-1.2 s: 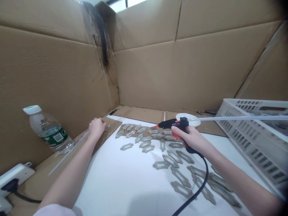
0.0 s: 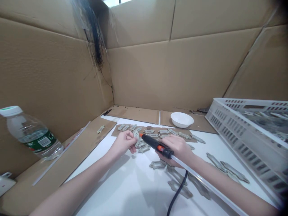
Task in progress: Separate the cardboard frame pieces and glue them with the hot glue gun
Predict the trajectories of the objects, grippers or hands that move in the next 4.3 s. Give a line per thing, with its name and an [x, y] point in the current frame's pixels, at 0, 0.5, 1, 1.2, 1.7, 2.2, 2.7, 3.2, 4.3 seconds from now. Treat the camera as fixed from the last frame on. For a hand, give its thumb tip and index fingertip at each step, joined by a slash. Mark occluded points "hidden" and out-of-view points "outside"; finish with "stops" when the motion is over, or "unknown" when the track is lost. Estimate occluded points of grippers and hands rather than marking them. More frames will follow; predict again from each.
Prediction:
black and orange hot glue gun: [158, 146] [156, 148] [154, 150] [155, 151] [153, 150] [165, 130] [161, 133] [159, 136] [157, 138]
right hand: [161, 151]/[161, 148] [162, 152]/[160, 151] [161, 152]/[160, 152] [160, 152]/[160, 153] [160, 153]/[160, 154] [164, 134]/[167, 139] [161, 134]/[166, 146] [158, 138]/[164, 151] [157, 142]/[168, 153]

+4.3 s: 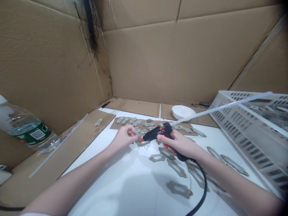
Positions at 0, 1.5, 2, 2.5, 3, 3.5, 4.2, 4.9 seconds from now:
black and orange hot glue gun: [158, 132] [169, 120] [164, 122] [158, 138] [157, 143] [153, 145] [154, 143] [161, 127]
small grey cardboard frame piece: [139, 134] [84, 127] [88, 125] stops
small grey cardboard frame piece: hidden [125, 128] [125, 126] [136, 132] [137, 132] [136, 133] [137, 133] [134, 125]
left hand: [139, 137]/[135, 137] [107, 117]/[107, 120] [126, 126]/[124, 128] [138, 131]/[134, 133] [139, 132]/[133, 134] [139, 133]/[133, 135] [137, 135]/[134, 135] [136, 126]/[133, 133]
right hand: [158, 136]/[169, 147] [168, 122]/[176, 134] [165, 125]/[170, 134] [161, 144]/[163, 143] [162, 145]/[161, 145] [160, 146]/[161, 148] [158, 149]/[160, 148] [161, 129]/[166, 140]

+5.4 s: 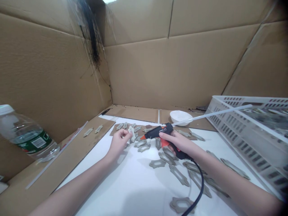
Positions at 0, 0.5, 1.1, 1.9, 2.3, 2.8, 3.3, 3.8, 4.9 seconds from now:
black and orange hot glue gun: [160, 132] [158, 135] [157, 137] [156, 138] [156, 139] [164, 127] [167, 125] [167, 123] [165, 126]
small grey cardboard frame piece: [132, 134] [136, 139] [137, 140] [138, 140] [137, 140] [134, 137] [127, 130] [94, 135] hidden
left hand: [131, 133]/[129, 138] [136, 139]/[133, 144] [136, 141]/[134, 145] [136, 141]/[134, 145] [136, 141]/[134, 145] [132, 137]/[130, 140] [127, 131]/[126, 134] [95, 135]/[91, 136] [105, 134]/[106, 135]
right hand: [160, 134]/[164, 146] [157, 137]/[161, 150] [156, 140]/[165, 150] [157, 143]/[164, 150] [156, 143]/[163, 150] [162, 130]/[164, 139] [164, 127]/[164, 135] [164, 127]/[165, 136] [162, 129]/[162, 138]

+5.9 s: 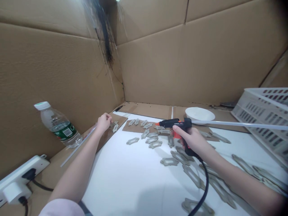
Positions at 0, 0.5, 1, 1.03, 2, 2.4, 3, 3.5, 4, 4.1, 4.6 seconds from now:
black and orange hot glue gun: [177, 124] [176, 125] [176, 124] [176, 124] [169, 142] [166, 150] [164, 152] [163, 152] [163, 153] [163, 153] [161, 152]
small grey cardboard frame piece: [133, 141] [133, 141] [135, 139] [135, 139] [143, 133] [143, 135] [143, 137] stops
left hand: [111, 118]/[112, 119] [116, 113]/[116, 117] [134, 142]/[130, 141] [133, 142]/[130, 141] [146, 136]/[144, 139] [146, 138]/[146, 140] [147, 141]/[146, 142] [146, 142]/[146, 143] [145, 141]/[145, 142] [144, 141]/[145, 142] [145, 142]/[143, 142]
right hand: [173, 127]/[177, 138] [173, 127]/[179, 139] [174, 127]/[174, 137] [174, 127]/[174, 137] [169, 147]/[170, 145] [167, 153]/[167, 148] [166, 154]/[166, 149] [166, 153]/[166, 150] [166, 153]/[167, 151] [166, 154]/[167, 151] [166, 152]/[167, 154]

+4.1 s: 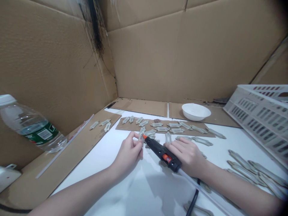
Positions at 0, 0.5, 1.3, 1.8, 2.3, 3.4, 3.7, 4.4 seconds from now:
black and orange hot glue gun: [162, 154] [160, 152] [171, 129] [171, 128] [168, 133] [165, 136] [165, 138] [171, 128]
small grey cardboard frame piece: [141, 137] [140, 138] [136, 132] [136, 132] [137, 136] [140, 139] [141, 141] [140, 136]
left hand: [141, 141]/[142, 143] [142, 142]/[140, 142] [139, 133]/[137, 135] [137, 130]/[135, 138] [140, 136]/[137, 139] [142, 141]/[137, 143] [143, 141]/[138, 144] [139, 136]/[136, 139]
right hand: [166, 155]/[167, 152] [166, 153]/[166, 155] [168, 134]/[172, 145] [169, 129]/[169, 142] [166, 134]/[168, 148] [164, 140]/[173, 152] [164, 142]/[175, 153] [169, 130]/[167, 141]

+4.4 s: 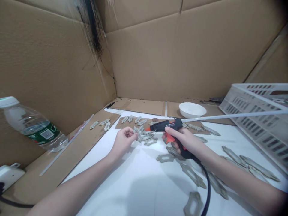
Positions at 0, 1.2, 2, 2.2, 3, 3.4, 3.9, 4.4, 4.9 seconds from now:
black and orange hot glue gun: [167, 126] [170, 123] [168, 123] [168, 124] [169, 125] [164, 134] [162, 141] [161, 142] [160, 145]
small grey cardboard frame piece: [137, 134] [95, 130] stops
small grey cardboard frame piece: [125, 119] [125, 119] [124, 121] [123, 122] [138, 130] [139, 134] stops
left hand: [138, 134]/[134, 137] [96, 129]/[93, 130] [123, 125]/[123, 126] [122, 126]/[123, 125] [140, 135]/[139, 133] [140, 134]/[140, 132] [141, 135]/[141, 134] stops
right hand: [165, 128]/[164, 138] [168, 123]/[165, 135] [167, 124]/[164, 135] [166, 125]/[164, 136] [167, 128]/[166, 137] [163, 138]/[169, 147] [161, 146]/[167, 150] [161, 148]/[166, 151] [160, 150]/[166, 152]

